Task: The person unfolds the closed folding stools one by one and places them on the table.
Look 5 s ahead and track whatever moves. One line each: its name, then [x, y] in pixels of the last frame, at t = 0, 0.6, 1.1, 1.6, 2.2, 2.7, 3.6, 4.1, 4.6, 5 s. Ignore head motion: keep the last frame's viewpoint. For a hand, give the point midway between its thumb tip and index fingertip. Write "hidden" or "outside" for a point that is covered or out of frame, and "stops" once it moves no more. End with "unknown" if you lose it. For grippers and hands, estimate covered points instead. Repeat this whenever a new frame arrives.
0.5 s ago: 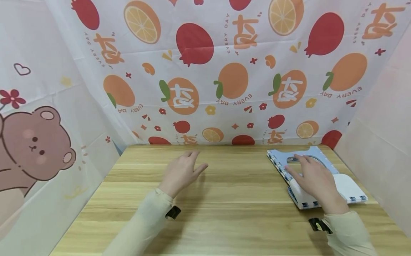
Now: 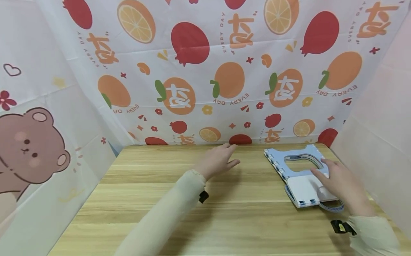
blue and white folding stool: [304, 176] [304, 176] [304, 176] [305, 174] [300, 177] [294, 179] [287, 180] [278, 184] [267, 187] [259, 189]
left hand: [229, 156] [256, 167] [271, 173] [273, 176] [269, 179] [263, 182] [254, 186] [247, 193] [238, 199] [231, 204]
right hand: [308, 165] [328, 174] [330, 179] [330, 181] [324, 179] [317, 178] [305, 176] [294, 175] [283, 175] [272, 175]

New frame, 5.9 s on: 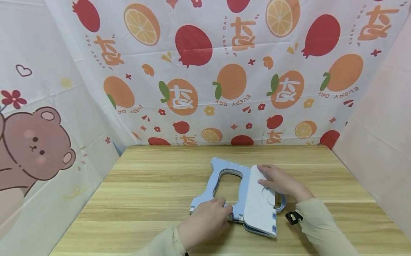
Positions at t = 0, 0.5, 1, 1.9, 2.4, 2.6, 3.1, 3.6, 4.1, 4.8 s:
blue and white folding stool: [240, 195] [235, 196] [234, 197] [234, 197] [232, 196] [233, 195] [235, 189] [240, 181] [242, 176] [241, 173]
left hand: [215, 218] [213, 225] [208, 218] [205, 225] [206, 227] [206, 225] [209, 222] [216, 219] [219, 215] [224, 210]
right hand: [247, 175] [238, 173] [251, 179] [261, 200] [258, 197] [258, 194] [259, 181] [260, 166] [258, 155] [248, 151]

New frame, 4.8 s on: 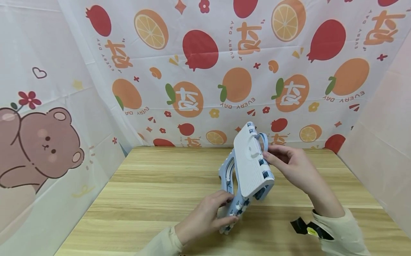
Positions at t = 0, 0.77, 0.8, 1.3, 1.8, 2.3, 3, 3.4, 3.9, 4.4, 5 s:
left hand: [228, 211] [233, 206] [233, 206] [231, 207] [231, 208] [228, 211] [223, 210] [221, 211] [216, 210] [212, 210] [210, 209]
right hand: [253, 153] [241, 153] [241, 154] [240, 178] [232, 199] [228, 202] [233, 199] [239, 202] [245, 202] [248, 201] [250, 199]

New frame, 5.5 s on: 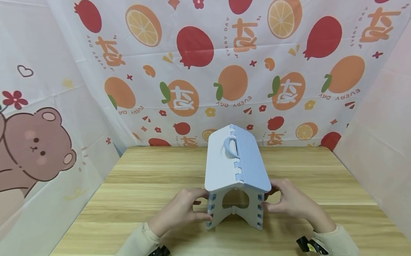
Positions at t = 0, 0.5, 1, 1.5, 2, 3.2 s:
left hand: [204, 211] [203, 213] [191, 185] [196, 155] [211, 156] [212, 159]
right hand: [249, 198] [249, 199] [257, 189] [254, 155] [238, 155] [235, 159]

